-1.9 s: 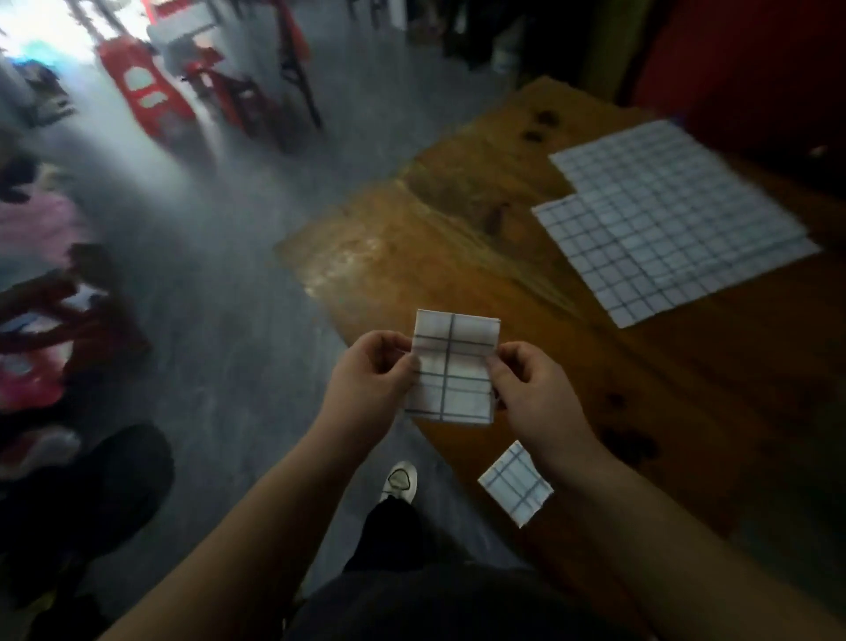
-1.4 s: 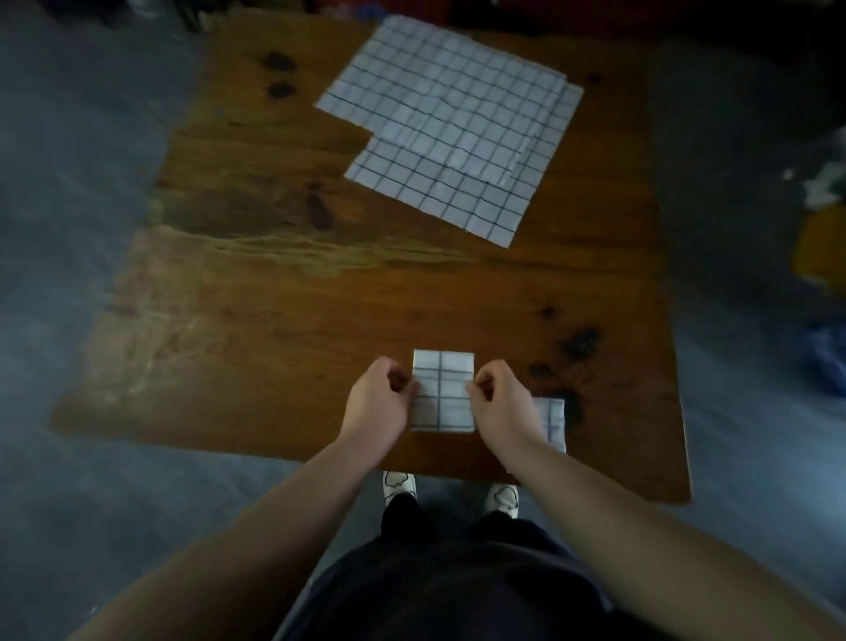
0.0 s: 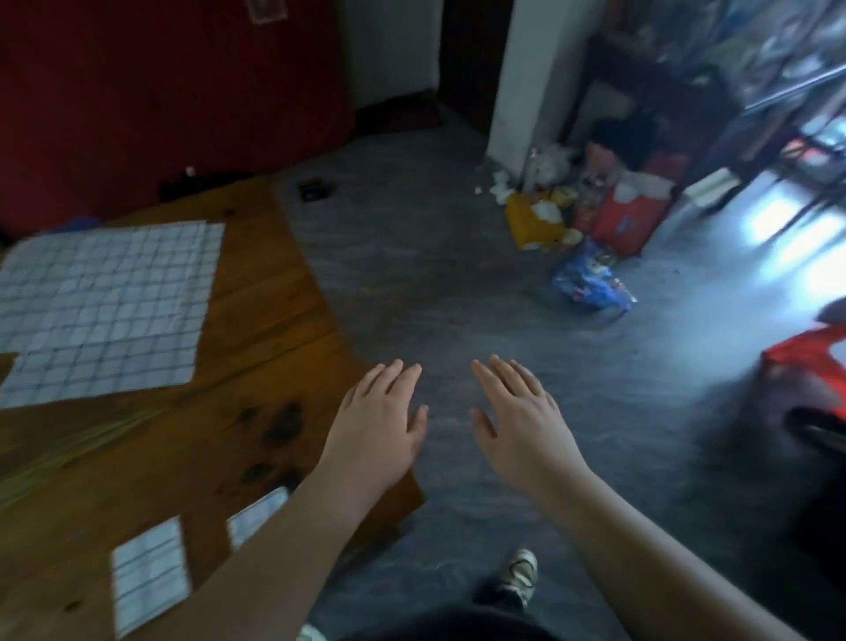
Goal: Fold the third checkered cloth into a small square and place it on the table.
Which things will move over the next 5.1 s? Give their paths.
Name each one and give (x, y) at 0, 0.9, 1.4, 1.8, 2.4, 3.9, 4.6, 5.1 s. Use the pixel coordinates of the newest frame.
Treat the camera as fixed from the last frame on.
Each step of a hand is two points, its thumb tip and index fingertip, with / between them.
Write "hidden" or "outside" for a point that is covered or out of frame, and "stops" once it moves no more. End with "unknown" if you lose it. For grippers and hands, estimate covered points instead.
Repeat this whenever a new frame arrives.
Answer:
white checkered cloth: (99, 286) (99, 286) (99, 286) (99, 286) (99, 286) (99, 286) (97, 286) (72, 320)
left hand: (427, 397)/(416, 351) (602, 229)/(588, 204) (461, 112)/(446, 98) (397, 77)/(381, 71) (283, 40)/(262, 40) (40, 164)/(28, 184) (45, 244)/(58, 265) (32, 268)/(50, 287)
right hand: (470, 404)/(478, 354) (641, 220)/(647, 186) (494, 100)/(495, 81) (421, 62)/(417, 49) (297, 26)/(287, 19) outside outside outside

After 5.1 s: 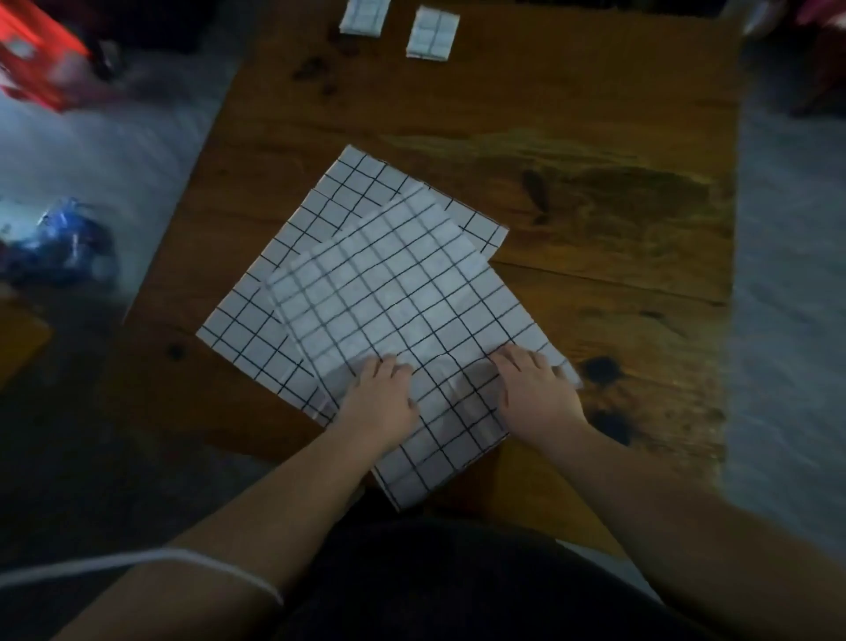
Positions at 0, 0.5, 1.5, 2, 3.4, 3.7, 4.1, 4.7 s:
white checkered cloth: (420, 337) (462, 322) (417, 438) (439, 385) (444, 352) (444, 336) (446, 334) (450, 349)
left hand: (410, 394)/(408, 361) (417, 411)/(421, 368) (316, 505)/(331, 498) (359, 334)/(367, 322) (405, 441)/(424, 395) (406, 428)/(419, 383) (390, 423)/(408, 387) (437, 454)/(435, 401)
right hand: (502, 388)/(496, 349) (515, 443)/(509, 398) (522, 561)/(514, 554) (556, 383)/(554, 378) (462, 459)/(470, 417) (481, 432)/(486, 389) (497, 416)/(499, 375) (449, 455)/(454, 408)

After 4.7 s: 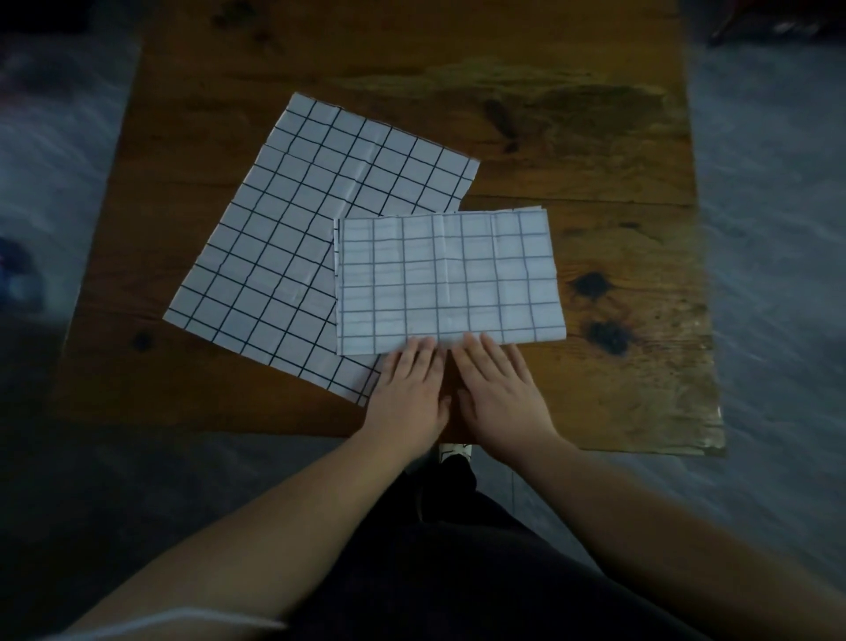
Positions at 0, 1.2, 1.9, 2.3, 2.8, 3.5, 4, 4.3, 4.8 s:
white checkered cloth: (448, 279) (444, 278) (444, 277) (446, 275) (459, 273) (445, 280) (444, 281) (456, 289) (493, 320)
left hand: (449, 390)/(438, 340) (435, 377)/(416, 327) (376, 376)/(356, 334) (433, 365)/(419, 330) (403, 344)/(403, 312) (406, 384)/(397, 336) (404, 379)/(403, 346) (423, 355)/(422, 352) (425, 312)/(422, 314)
right hand: (463, 386)/(459, 342) (474, 379)/(478, 333) (532, 368)/(538, 328) (521, 321)/(511, 294) (523, 371)/(519, 333) (492, 372)/(485, 344) (521, 342)/(517, 344) (512, 376)/(512, 379) (450, 408)/(449, 403)

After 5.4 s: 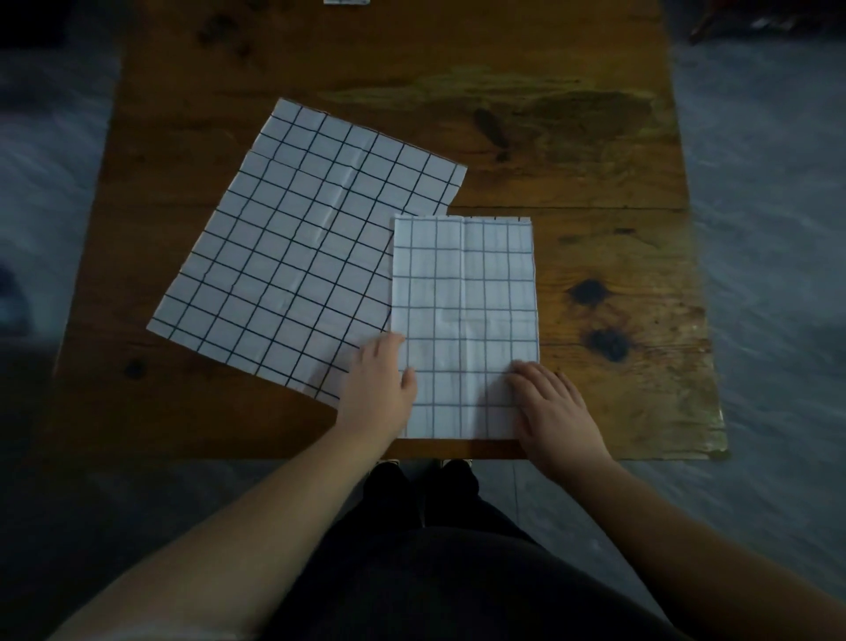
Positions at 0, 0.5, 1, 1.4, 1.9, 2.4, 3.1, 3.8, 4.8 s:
white checkered cloth: (465, 325) (466, 328) (463, 342) (460, 352) (451, 348) (464, 290) (463, 292) (455, 289) (454, 288)
left hand: (411, 366)/(402, 333) (412, 421)/(406, 372) (408, 466)/(407, 424) (390, 459)/(399, 443) (378, 428)/(390, 414) (396, 254)/(399, 265) (437, 378)/(439, 334) (448, 378)/(449, 333) (417, 376)/(408, 328)
right hand: (518, 413)/(508, 373) (522, 432)/(508, 405) (516, 464)/(515, 416) (524, 470)/(513, 437) (537, 433)/(527, 423) (545, 272)/(539, 270) (500, 388)/(482, 359) (476, 379)/(476, 336) (505, 374)/(511, 331)

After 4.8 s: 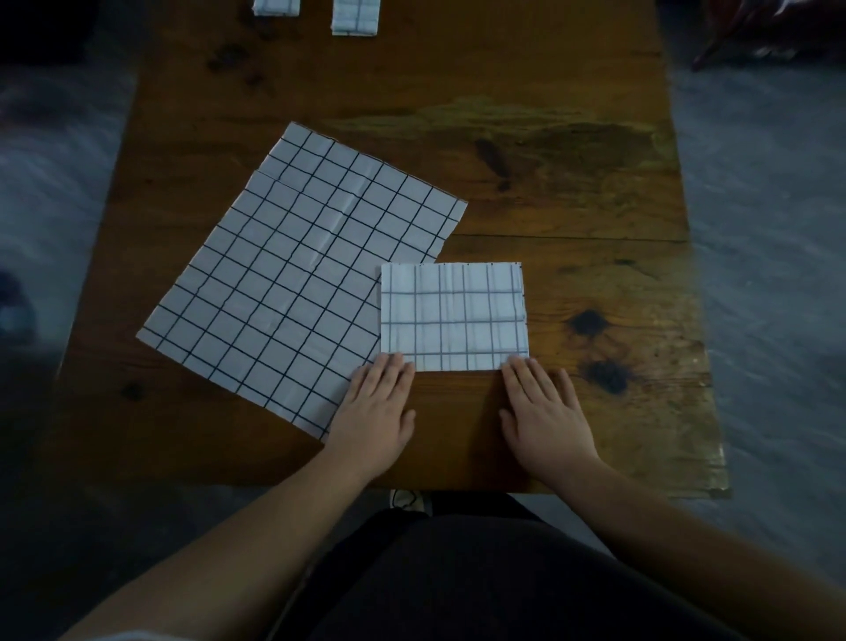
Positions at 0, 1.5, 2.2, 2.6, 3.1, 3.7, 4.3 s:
white checkered cloth: (453, 316) (454, 315) (456, 321) (488, 374) (484, 397) (481, 431) (488, 390)
left hand: (414, 404)/(406, 356) (414, 405)/(404, 360) (447, 395)/(445, 359) (439, 408)/(442, 363) (446, 493)/(451, 426) (421, 491)/(437, 465) (435, 376)/(418, 335)
right hand: (503, 405)/(509, 361) (507, 398)/(503, 358) (497, 300)/(486, 269) (530, 423)/(534, 382) (500, 502)/(503, 429) (533, 509)/(511, 466) (552, 390)/(553, 382)

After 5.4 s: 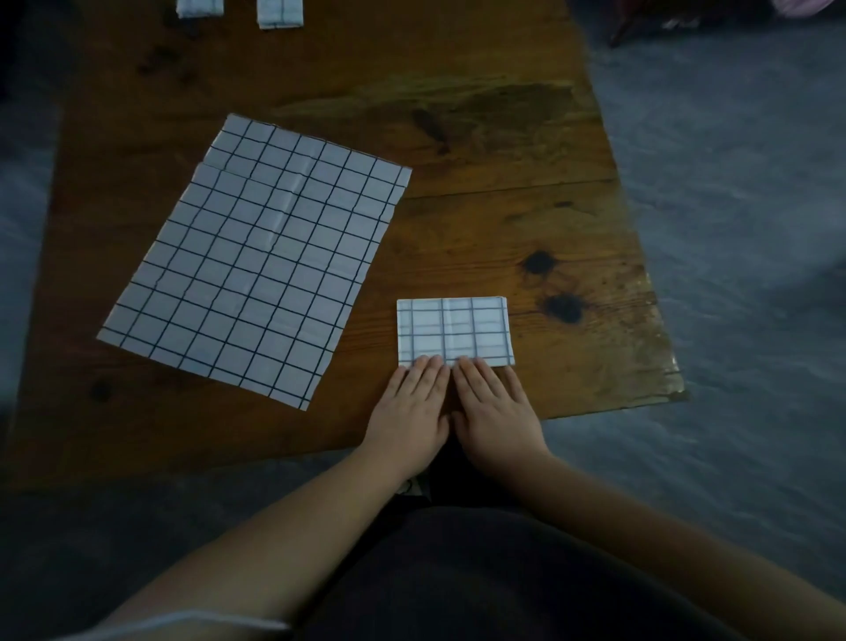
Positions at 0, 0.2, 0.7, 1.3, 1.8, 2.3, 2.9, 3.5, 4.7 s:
white checkered cloth: (455, 332) (454, 333) (454, 332) (447, 332) (453, 340) (452, 349) (452, 368) (437, 333) (430, 312)
left hand: (451, 407)/(445, 358) (426, 403)/(419, 357) (453, 403)/(447, 356) (435, 409)/(451, 377) (423, 375)/(428, 334) (441, 420)/(440, 345) (423, 411)/(432, 374) (430, 393)/(429, 349) (431, 374)/(421, 329)
right hand: (453, 404)/(457, 360) (481, 402)/(489, 360) (461, 400)/(460, 359) (483, 335)/(474, 301) (489, 375)/(486, 341) (458, 425)/(459, 347) (482, 418)/(472, 365) (481, 360)/(472, 349) (453, 378)/(443, 335)

